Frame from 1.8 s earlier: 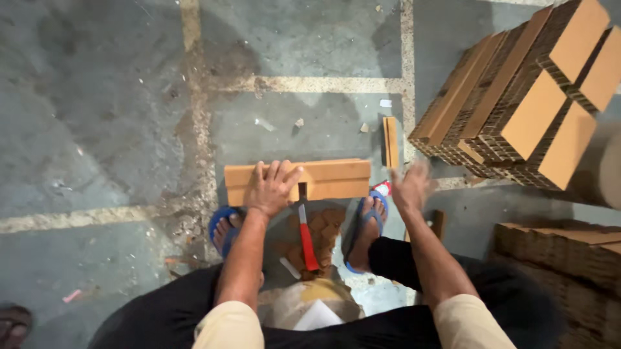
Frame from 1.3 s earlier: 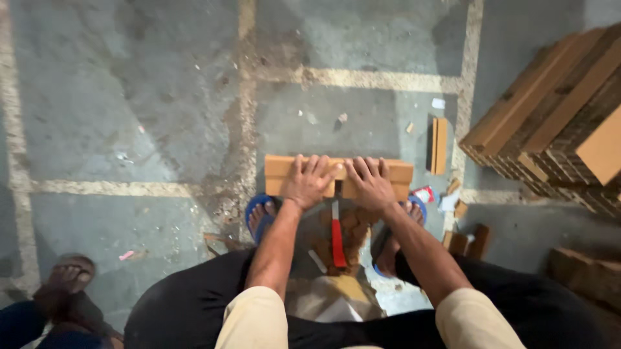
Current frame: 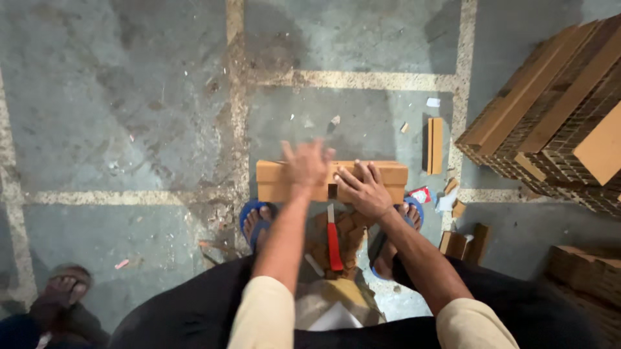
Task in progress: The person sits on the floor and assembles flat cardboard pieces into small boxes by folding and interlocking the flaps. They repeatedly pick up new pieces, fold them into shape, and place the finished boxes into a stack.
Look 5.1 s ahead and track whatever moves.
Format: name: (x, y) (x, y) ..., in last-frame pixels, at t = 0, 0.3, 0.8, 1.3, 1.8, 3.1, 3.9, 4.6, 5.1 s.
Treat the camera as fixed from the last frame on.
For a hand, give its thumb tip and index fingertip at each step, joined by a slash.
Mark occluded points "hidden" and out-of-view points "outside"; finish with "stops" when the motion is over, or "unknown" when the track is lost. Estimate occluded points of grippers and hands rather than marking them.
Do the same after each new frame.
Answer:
notched honeycomb cardboard block: (332, 181) (330, 183) (328, 185) (324, 177) (331, 169) (330, 158) (327, 170) (327, 169) (339, 166)
left hand: (330, 151)/(316, 141) (295, 166)/(278, 142) (306, 200)/(327, 171) (309, 198)/(323, 170) (290, 151)/(264, 139) (326, 149)/(318, 144) (327, 149)/(317, 146) (328, 149)/(317, 145) (330, 155)/(320, 143)
right hand: (351, 195)/(339, 178) (348, 197)/(335, 178) (335, 203)/(343, 175) (381, 151)/(394, 145) (404, 152)/(402, 161) (333, 148)/(341, 135) (334, 157)/(347, 133) (403, 160)/(418, 155) (351, 161)/(361, 144)

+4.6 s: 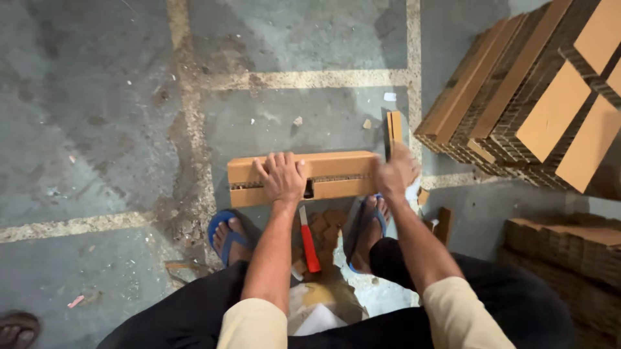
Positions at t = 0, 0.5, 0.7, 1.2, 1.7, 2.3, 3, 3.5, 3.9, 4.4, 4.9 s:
notched honeycomb cardboard block: (304, 178) (316, 175) (316, 178) (318, 179) (316, 176) (310, 169) (300, 173) (299, 172) (303, 179) stops
left hand: (303, 158)/(291, 156) (305, 164)/(294, 154) (252, 163)/(245, 158) (299, 166)/(280, 149) (301, 176)/(285, 153) (205, 164)/(210, 160) (233, 177)/(227, 179) (240, 184)/(223, 178) (298, 204)/(293, 153) (284, 192)/(293, 162) (285, 188)/(286, 166)
right hand: (378, 162)/(392, 156) (327, 169)/(335, 151) (327, 172)/(335, 153) (325, 171)/(333, 152) (325, 170)/(332, 152) (335, 151)/(335, 133) (365, 157)/(364, 157) (358, 176)/(370, 165) (319, 206)/(324, 157) (321, 187)/(316, 158) (290, 185)/(286, 163)

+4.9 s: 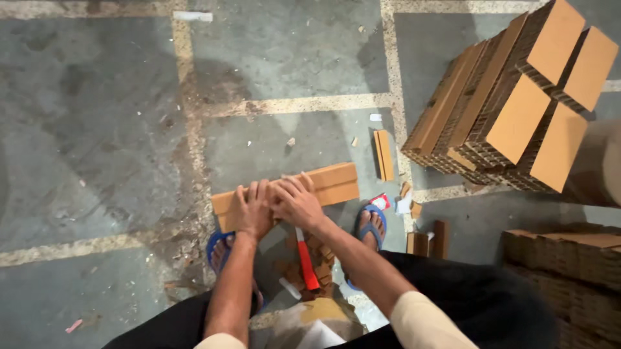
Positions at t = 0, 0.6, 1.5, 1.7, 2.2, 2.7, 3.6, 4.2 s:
left hand: (275, 207)/(275, 186) (269, 214)/(278, 184) (279, 216)/(288, 189) (278, 222)/(284, 191) (301, 178)/(284, 177) (215, 189)/(202, 192) (312, 215)/(290, 180) (262, 222)/(251, 188)
right hand: (278, 204)/(274, 183) (345, 165)/(350, 152) (313, 220)/(306, 176) (316, 214)/(301, 181) (315, 218)/(296, 196) (308, 222)/(294, 196) (305, 217)/(296, 190) (255, 225)/(260, 187)

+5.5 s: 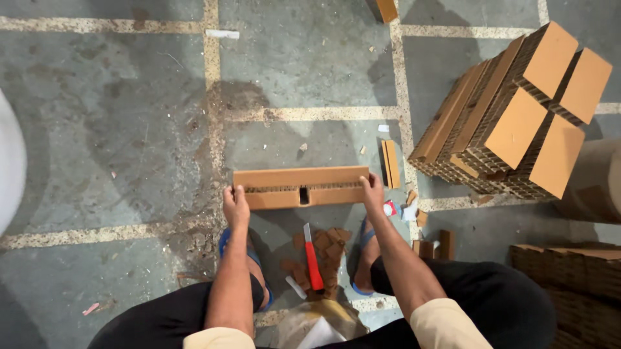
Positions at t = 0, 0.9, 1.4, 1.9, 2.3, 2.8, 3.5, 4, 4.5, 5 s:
notched honeycomb cardboard block: (302, 188) (298, 186) (303, 191) (301, 176) (303, 175) (298, 185) stops
left hand: (238, 182)/(235, 183) (295, 173)/(281, 162) (245, 172)/(239, 171) (221, 169)/(233, 176) (247, 184)/(222, 178) (387, 230)/(356, 194) (278, 200)/(263, 161) (305, 197)/(273, 158) (384, 253)/(350, 201) (422, 311)/(390, 251)
right hand: (361, 171)/(364, 164) (301, 170)/(307, 155) (365, 169)/(369, 162) (381, 163)/(363, 170) (378, 166)/(370, 160) (394, 227)/(350, 191) (312, 264)/(285, 228) (340, 257)/(281, 233) (405, 252)/(356, 195) (428, 221)/(376, 175)

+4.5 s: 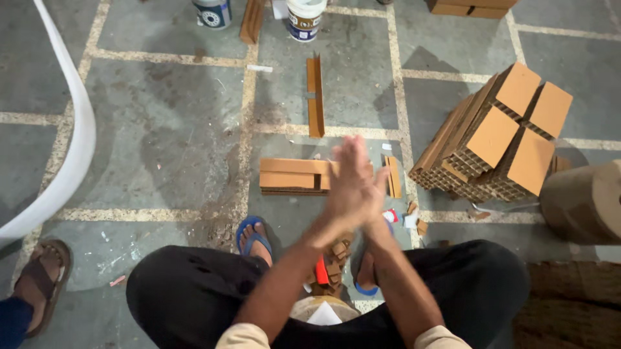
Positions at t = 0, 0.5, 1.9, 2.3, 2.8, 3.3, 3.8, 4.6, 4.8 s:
notched L-shaped cardboard strip: (315, 96) (315, 96) (315, 96) (315, 96) (329, 93) (276, 116) (291, 118) (360, 163) (361, 169)
left hand: (378, 174)/(354, 136) (404, 201)/(379, 156) (289, 159)/(294, 157) (293, 173)/(308, 184) (292, 167)/(299, 171) (297, 154)/(300, 145) (327, 175)/(322, 163) (358, 209)/(354, 193) (352, 202)/(335, 150)
right hand: (394, 172)/(360, 141) (413, 162)/(375, 135) (328, 179)/(330, 175) (312, 132)/(338, 113) (319, 132)/(328, 136) (301, 191)/(304, 168) (325, 203)/(326, 197) (351, 173)/(365, 142) (351, 179)/(363, 149)

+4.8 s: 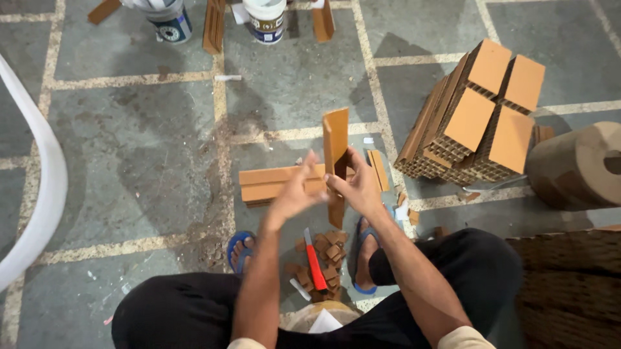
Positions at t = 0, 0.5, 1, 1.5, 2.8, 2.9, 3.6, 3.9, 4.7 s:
notched L-shaped cardboard strip: (336, 167) (310, 175) (317, 183) (353, 159) (320, 118) (328, 140) (310, 205) (312, 208) (308, 203)
left hand: (332, 199)/(311, 151) (317, 168)/(308, 155) (301, 160)/(305, 142) (346, 198)/(341, 175) (302, 164)/(292, 160) (304, 176)/(288, 166) (295, 216)/(295, 192) (296, 220)/(296, 183) (291, 211)/(295, 175)
right hand: (327, 177)/(336, 147) (317, 194)/(313, 174) (321, 187)/(320, 182) (365, 152)/(371, 124) (357, 157)/(373, 134) (357, 159)/(376, 139) (338, 210)/(333, 189) (337, 208)/(331, 191) (322, 208)/(315, 173)

